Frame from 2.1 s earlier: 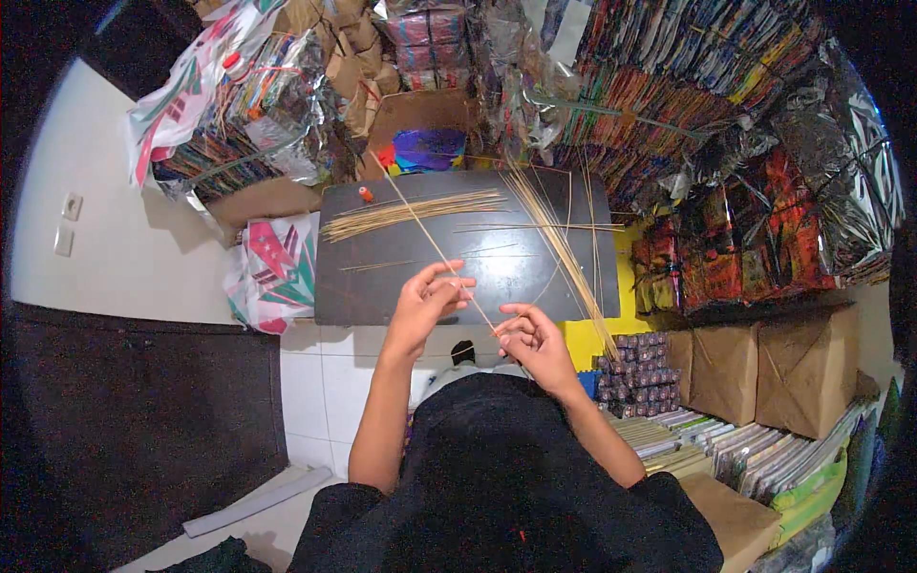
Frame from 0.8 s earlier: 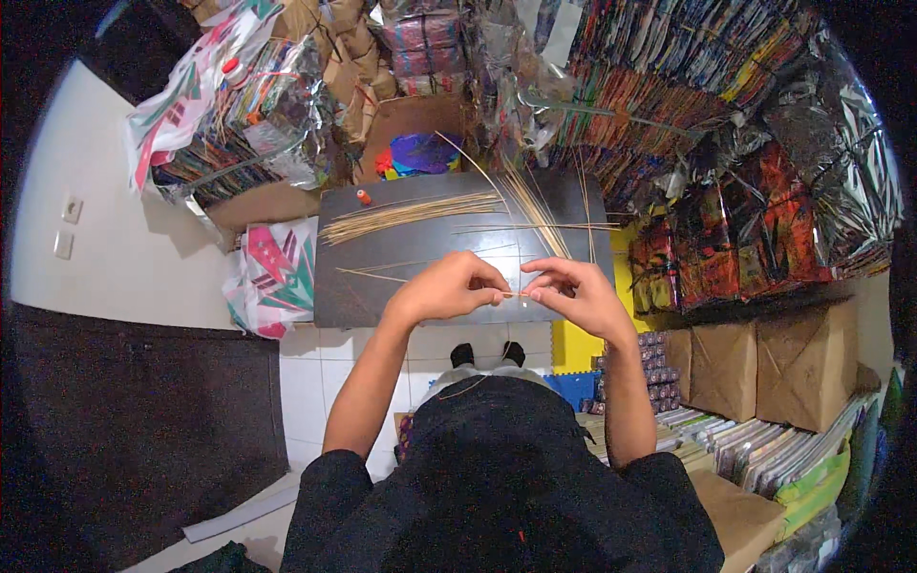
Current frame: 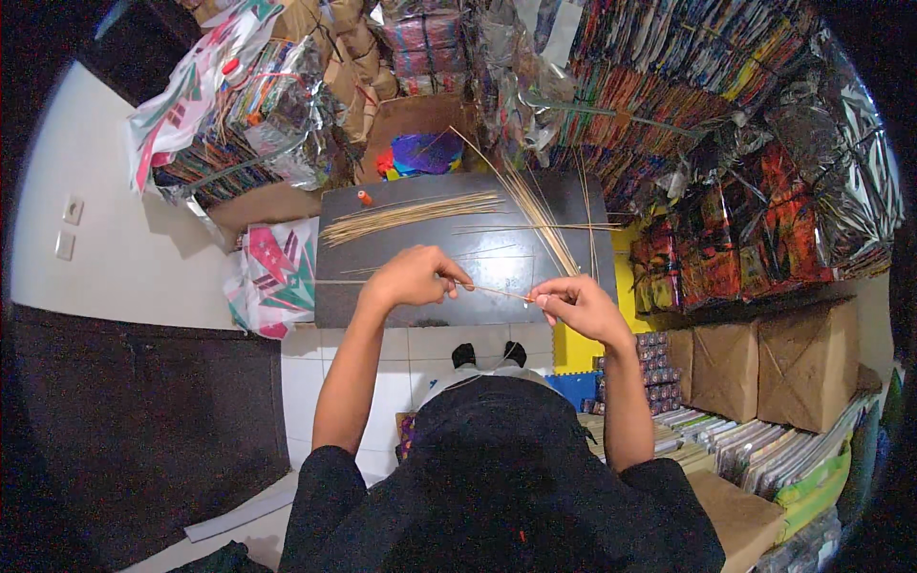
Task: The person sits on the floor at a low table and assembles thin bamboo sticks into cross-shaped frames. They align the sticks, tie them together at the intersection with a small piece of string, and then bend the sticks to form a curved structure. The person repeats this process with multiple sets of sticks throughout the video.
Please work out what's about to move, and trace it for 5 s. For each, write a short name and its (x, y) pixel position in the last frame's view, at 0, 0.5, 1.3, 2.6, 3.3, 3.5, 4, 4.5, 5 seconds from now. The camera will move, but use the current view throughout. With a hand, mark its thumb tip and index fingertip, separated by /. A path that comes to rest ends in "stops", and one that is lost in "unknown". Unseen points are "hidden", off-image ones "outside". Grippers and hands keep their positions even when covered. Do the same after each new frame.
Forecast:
cross-shaped bamboo kite frame with thread: (464, 286) (470, 267) (501, 243) (499, 272) (498, 279) stops
left hand: (444, 286)/(467, 284) (447, 265)/(465, 256) (458, 287)/(455, 276) (425, 320)/(436, 308) (423, 338)/(438, 335) (425, 335)/(440, 335) (428, 324)/(448, 321) (430, 320)/(452, 316) (431, 320)/(453, 314)
right hand: (539, 302)/(530, 302) (537, 292)/(528, 291) (514, 298)/(509, 284) (551, 325)/(534, 323) (550, 332)/(532, 340) (552, 328)/(533, 343) (546, 328)/(533, 345) stops

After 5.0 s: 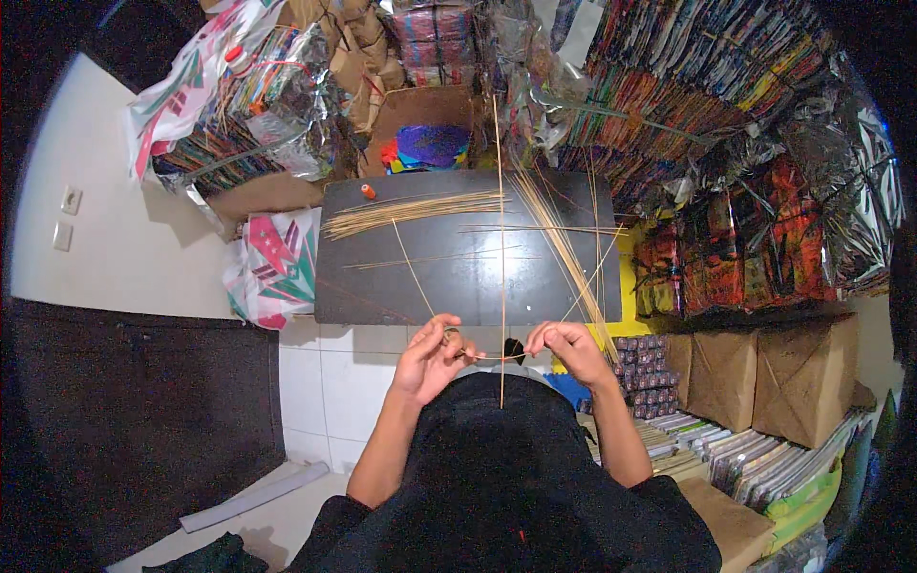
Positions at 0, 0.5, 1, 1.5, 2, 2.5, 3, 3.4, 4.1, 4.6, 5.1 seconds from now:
left hand: (434, 323)/(457, 319) (435, 317)/(457, 314) (429, 311)/(448, 304) (425, 312)/(438, 305) (425, 315)/(390, 293) (425, 320)/(384, 289) (421, 321)/(389, 284) (419, 321)/(393, 277) (421, 323)/(401, 275) (423, 327)/(414, 277) (423, 317)/(385, 288)
right hand: (546, 333)/(536, 355) (545, 327)/(537, 353) (543, 321)/(528, 339) (580, 302)/(581, 281) (575, 308)/(610, 284) (573, 312)/(604, 278) (573, 315)/(597, 276) (570, 317)/(594, 274) (570, 318)/(588, 273) (570, 316)/(588, 271) (570, 308)/(603, 277)

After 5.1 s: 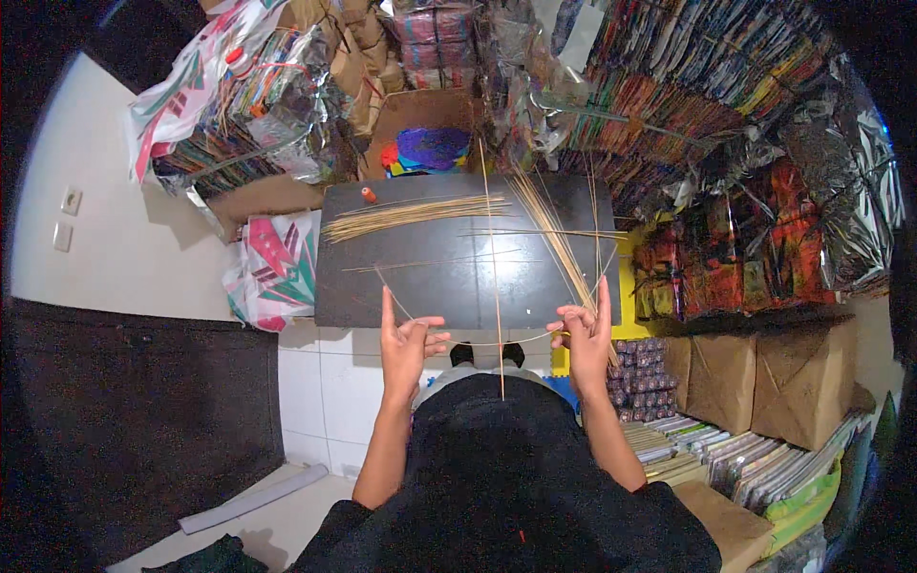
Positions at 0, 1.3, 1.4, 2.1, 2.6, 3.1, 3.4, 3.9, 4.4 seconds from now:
cross-shaped bamboo kite frame with thread: (497, 281) (512, 281) (513, 281) (469, 265) (481, 245) (513, 241) (512, 237) (480, 235) (503, 275)
left hand: (423, 321)/(385, 292) (397, 312)/(360, 293) (403, 308)/(372, 284) (514, 340)/(523, 325) (502, 325)/(508, 318) (497, 321)/(503, 322) (495, 315)/(501, 314) (484, 310)/(491, 308) (494, 350)/(499, 340)
right hand: (570, 312)/(603, 281) (526, 343)/(525, 327) (527, 345)/(526, 328) (512, 350)/(525, 325) (543, 274)/(547, 259) (524, 182)/(519, 163) (522, 178)/(522, 154) (567, 199)/(564, 177) (517, 243)/(515, 208)

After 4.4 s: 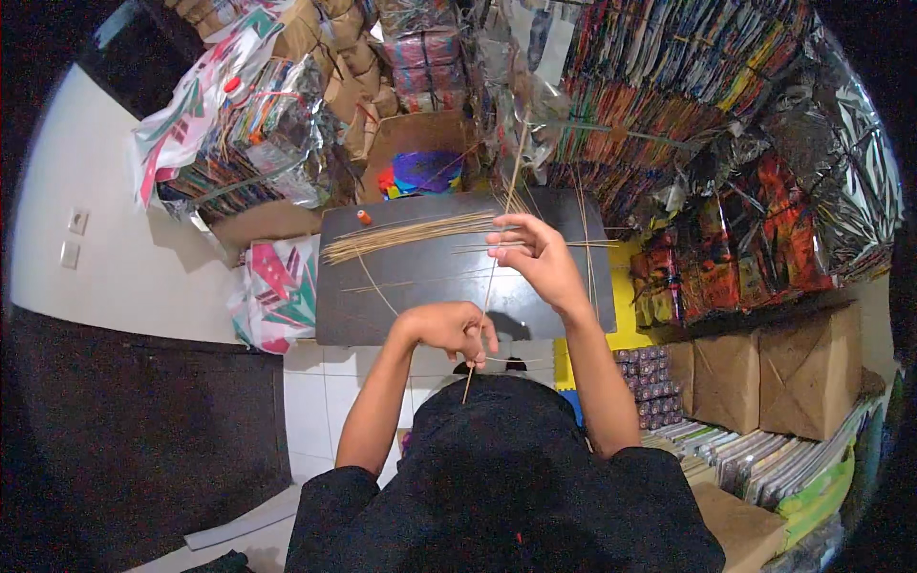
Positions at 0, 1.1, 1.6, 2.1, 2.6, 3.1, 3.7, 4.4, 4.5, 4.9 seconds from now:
cross-shaped bamboo kite frame with thread: (490, 286) (477, 296) (478, 294) (480, 292) (462, 285) (409, 275) (388, 284) (380, 281) stops
left hand: (486, 360)/(491, 351) (475, 368)/(484, 354) (473, 367)/(482, 353) (474, 370)/(483, 357) (468, 356)/(476, 343) (459, 343)/(465, 331) (454, 334)/(454, 326) (452, 300)/(452, 295) (455, 299)/(455, 295) (447, 293)/(447, 292)
right hand: (501, 254)/(498, 221) (490, 248)/(488, 220) (495, 219)/(493, 193) (500, 199)/(498, 174) (496, 213)/(505, 189) (597, 234)/(602, 209) (545, 260)/(532, 261) (472, 326)/(467, 323) (467, 332)/(464, 330) (477, 324)/(466, 329)

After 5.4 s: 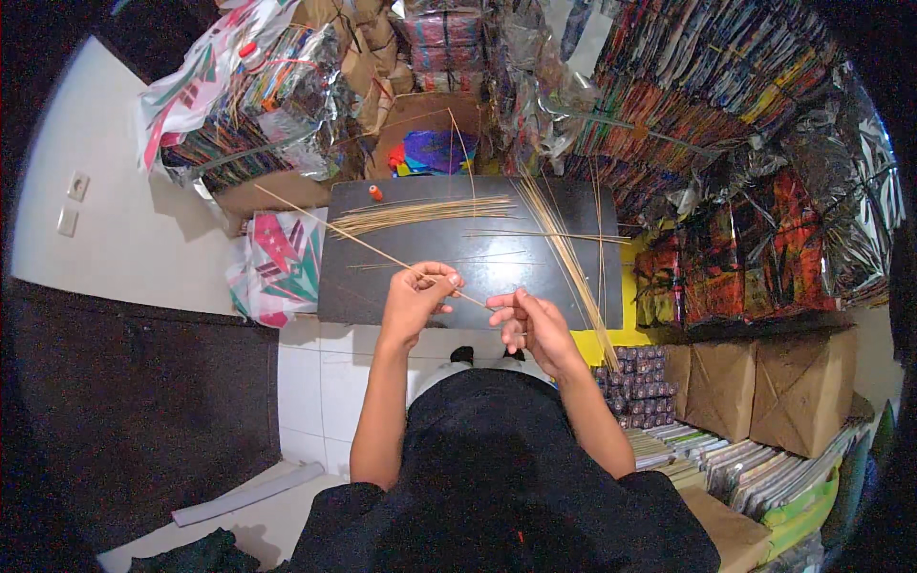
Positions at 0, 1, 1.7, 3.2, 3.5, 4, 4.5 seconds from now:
cross-shaped bamboo kite frame with thread: (390, 258) (391, 262) (416, 263) (409, 267) (413, 267) (415, 265) (401, 265)
left hand: (456, 276)/(456, 276) (461, 296)/(459, 295) (481, 318)/(478, 317) (479, 317)/(476, 314) (484, 321)/(481, 318) (487, 318)/(483, 318) (476, 311)/(474, 308)
right hand: (518, 291)/(492, 303) (514, 294)/(507, 297) (526, 279)/(516, 275) (502, 314)/(498, 295) (505, 304)/(505, 279) (503, 303)/(513, 280) (512, 302)/(518, 282)

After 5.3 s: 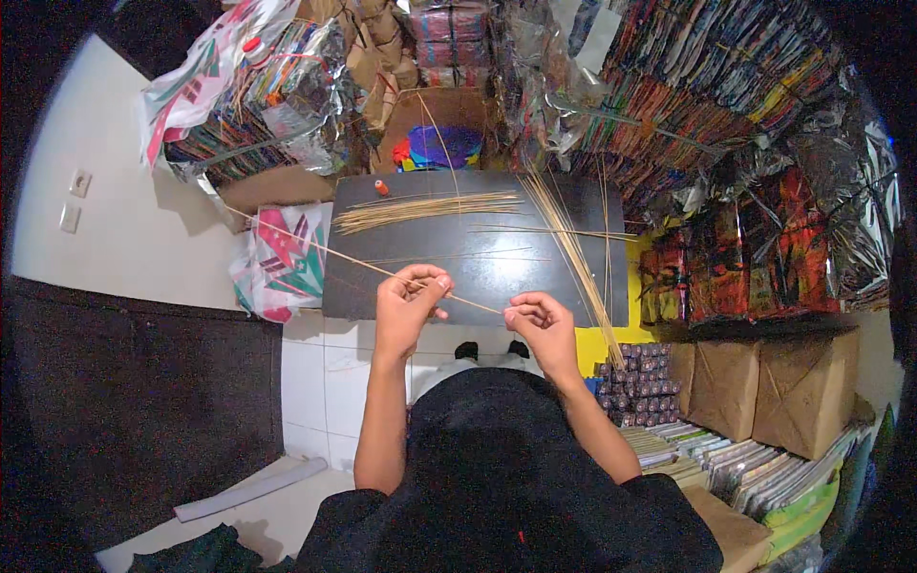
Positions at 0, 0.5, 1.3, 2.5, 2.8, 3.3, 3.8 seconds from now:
cross-shaped bamboo kite frame with thread: (371, 266) (396, 260) (384, 267) (392, 263) (395, 261) (391, 261) (387, 262)
left hand: (444, 279)/(444, 274) (474, 305)/(472, 299) (453, 316)/(451, 313) (460, 290)/(459, 287) (461, 288)/(462, 285) (456, 283)/(457, 280) (453, 281)/(453, 278)
right hand: (511, 314)/(514, 302) (490, 312)/(485, 300) (613, 261)/(605, 259) (510, 321)/(503, 322) (516, 320)/(508, 320) stops

